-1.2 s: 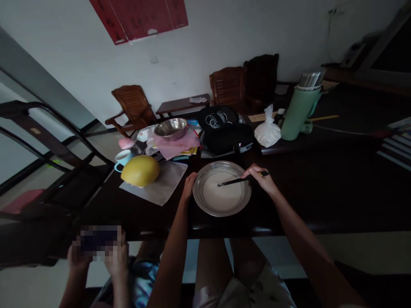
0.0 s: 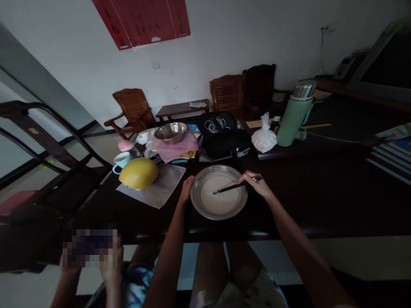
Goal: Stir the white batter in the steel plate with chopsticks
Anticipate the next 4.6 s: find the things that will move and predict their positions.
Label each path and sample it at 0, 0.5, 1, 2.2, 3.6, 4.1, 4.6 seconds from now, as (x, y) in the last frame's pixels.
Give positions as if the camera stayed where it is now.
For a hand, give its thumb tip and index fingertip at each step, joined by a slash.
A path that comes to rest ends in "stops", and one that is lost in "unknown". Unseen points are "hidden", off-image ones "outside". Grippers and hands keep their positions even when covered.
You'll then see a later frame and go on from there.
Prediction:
left hand: (196, 176)/(192, 184) (196, 176)/(192, 184) (196, 176)/(192, 184) (80, 271)/(93, 249) (73, 276)/(75, 259) (96, 271)/(115, 261) (83, 269)/(118, 250)

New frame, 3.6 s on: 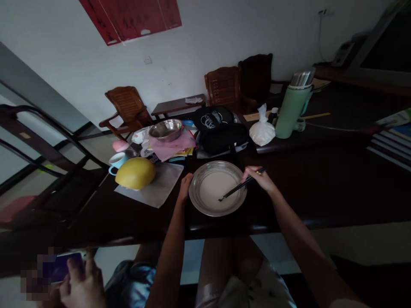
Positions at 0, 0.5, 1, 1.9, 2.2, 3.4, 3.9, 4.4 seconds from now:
left hand: (73, 280)/(74, 263) (96, 274)/(115, 263) (82, 273)/(117, 252) (112, 264)/(129, 257) (83, 269)/(104, 257) (73, 267)/(82, 251) (128, 225)/(140, 230) (194, 173)/(190, 182)

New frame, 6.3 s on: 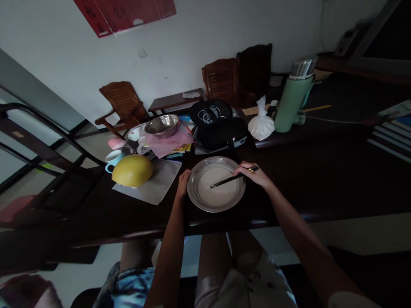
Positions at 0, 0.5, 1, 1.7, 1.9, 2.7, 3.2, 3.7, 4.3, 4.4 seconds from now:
pair of black chopsticks: (234, 177) (235, 179) (236, 179) (243, 171) (245, 177) (239, 171) (239, 170) (237, 172) (244, 171) (246, 172)
left hand: (192, 170)/(188, 179) (192, 169)/(188, 178) (192, 169)/(188, 178) (192, 169)/(188, 179) (192, 169)/(188, 178) (192, 169)/(188, 178) (189, 171)/(190, 169) (88, 260)/(109, 245) (93, 252)/(99, 242) (89, 255)/(96, 244)
right hand: (240, 167)/(236, 174) (241, 166)/(236, 174) (241, 166)/(237, 174) (247, 159)/(243, 167) (249, 159)/(244, 169) (245, 161)/(240, 169) (244, 161)/(239, 168) (242, 163)/(237, 170) (249, 157)/(244, 166) (250, 157)/(246, 167)

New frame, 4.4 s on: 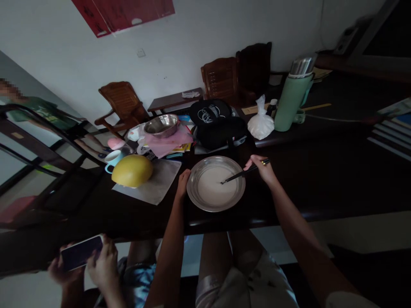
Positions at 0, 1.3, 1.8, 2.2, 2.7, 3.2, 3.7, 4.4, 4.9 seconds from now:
pair of black chopsticks: (245, 172) (240, 172) (243, 174) (239, 173) (243, 174) (242, 177) (239, 177) (242, 173) (244, 175)
left hand: (89, 256)/(97, 244) (90, 258)/(104, 239) (142, 226)/(153, 209) (194, 164)/(193, 160) (191, 167)/(195, 171) (191, 169)/(194, 171) (191, 169)/(180, 162) stops
right hand: (249, 157)/(245, 167) (245, 160)/(241, 167) (246, 159)/(243, 169) (243, 162)/(240, 169) (247, 159)/(243, 168) (246, 160)/(242, 170) (243, 163)/(240, 171) (246, 159)/(243, 168) (247, 159)/(244, 169)

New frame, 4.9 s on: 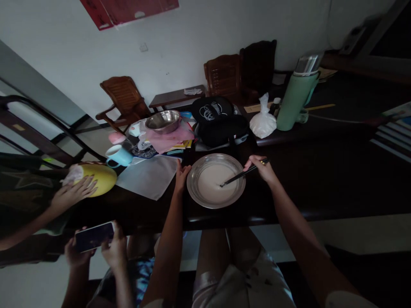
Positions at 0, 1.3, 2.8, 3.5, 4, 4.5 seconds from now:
pair of black chopsticks: (244, 173) (244, 173) (240, 175) (240, 170) (232, 170) (236, 168)
left hand: (191, 166)/(179, 158) (192, 164)/(194, 167) (189, 167)/(196, 169) (154, 193)/(152, 190) (189, 175)/(193, 182) (189, 179)/(192, 185)
right hand: (248, 156)/(245, 166) (248, 157)/(244, 166) (244, 160)/(240, 169) (242, 155)/(240, 164) (234, 159)/(233, 167) (239, 157)/(236, 166)

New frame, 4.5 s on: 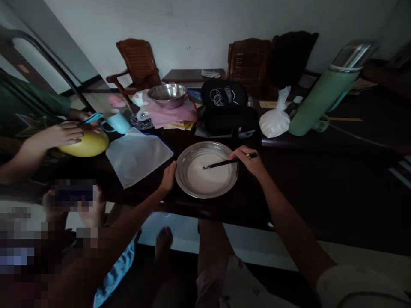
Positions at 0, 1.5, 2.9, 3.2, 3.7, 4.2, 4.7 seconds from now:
right hand: (235, 151)/(230, 159) (242, 146)/(237, 156) (240, 147)/(236, 158) (237, 149)/(232, 157) (241, 146)/(235, 158) (239, 148)/(233, 159) (234, 151)/(229, 161)

